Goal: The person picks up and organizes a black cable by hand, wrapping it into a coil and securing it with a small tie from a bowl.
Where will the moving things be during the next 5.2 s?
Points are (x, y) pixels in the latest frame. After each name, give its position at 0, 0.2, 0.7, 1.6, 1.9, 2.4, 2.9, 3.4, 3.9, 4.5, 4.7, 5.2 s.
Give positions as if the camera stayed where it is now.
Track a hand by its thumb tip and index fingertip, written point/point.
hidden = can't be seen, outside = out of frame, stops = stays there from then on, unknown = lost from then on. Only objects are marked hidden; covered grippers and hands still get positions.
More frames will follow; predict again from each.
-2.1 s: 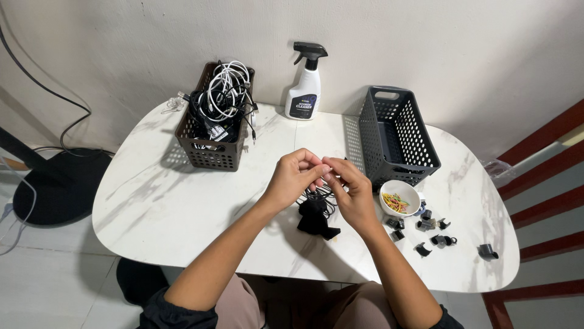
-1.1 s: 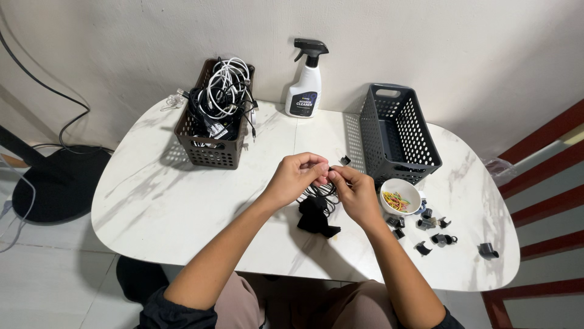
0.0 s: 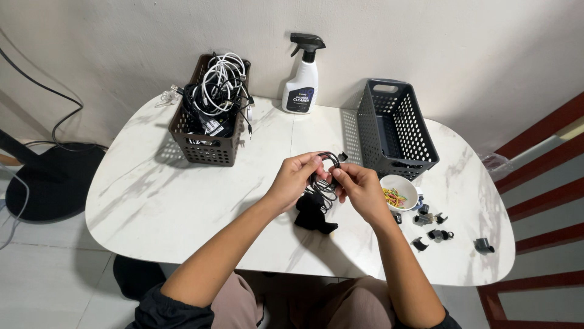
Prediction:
coiled black cable: (327, 170) (341, 187) (374, 228) (369, 220) (375, 218) (365, 192) (327, 187) (328, 188) (329, 193) (331, 193) (325, 195) (329, 200)
yellow twist tie: hidden hidden hidden hidden (400, 185) hidden hidden hidden (330, 173) (325, 168) (325, 168) (335, 173)
left hand: (318, 158)/(330, 157) (338, 173)/(350, 169) (376, 209)/(385, 214) (369, 203)/(372, 202) (376, 200)/(379, 199) (373, 175)/(372, 172) (325, 173)/(327, 168) (329, 177)/(331, 173) (328, 174)/(323, 168) (326, 172)/(327, 174) (323, 172)/(327, 175) (329, 176)/(334, 173)
right hand: (335, 169)/(328, 172) (349, 187)/(343, 173) (386, 224)/(375, 221) (399, 189)/(398, 190) (403, 182)/(402, 180) (374, 182)/(367, 175) (332, 178)/(329, 171) (334, 182)/(348, 168) (332, 181)/(345, 181) (330, 197)/(336, 185) (330, 186)/(329, 181) (340, 177)/(337, 173)

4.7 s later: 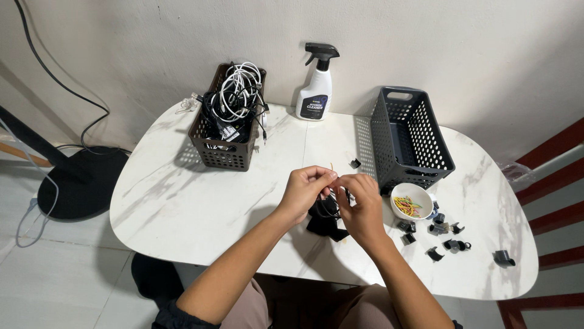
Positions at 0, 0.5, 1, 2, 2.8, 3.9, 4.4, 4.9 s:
coiled black cable: (334, 198) (338, 203) (328, 223) (335, 200) (333, 189) (339, 186) (337, 181) (333, 201)
yellow twist tie: (334, 171) (344, 176) hidden hidden hidden (352, 177) (329, 185) (338, 179)
left hand: (333, 175)/(336, 179) (337, 179)/(343, 176) (339, 203)/(341, 193) (332, 183)/(336, 182) (336, 182)/(335, 180) (321, 167)/(324, 171) (320, 165)/(324, 170) (333, 183)/(337, 180)
right hand: (338, 189)/(337, 184) (349, 180)/(346, 177) (338, 191)/(339, 183) (335, 194)/(333, 182) (344, 184)/(338, 186) (361, 177)/(359, 178) (334, 191)/(335, 187) (336, 197)/(332, 192)

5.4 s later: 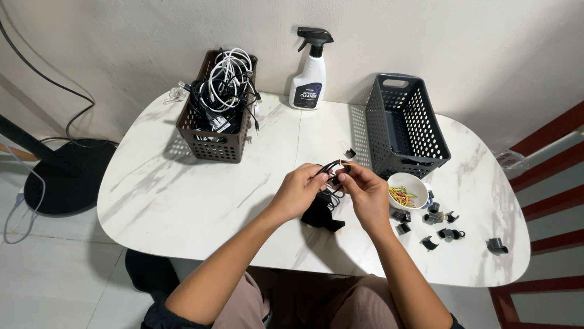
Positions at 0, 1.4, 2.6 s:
left hand: (325, 174)/(330, 173) (321, 169)/(328, 159) (406, 130)/(396, 121)
right hand: (342, 175)/(341, 163) (355, 169)/(351, 160) (390, 140)/(398, 139)

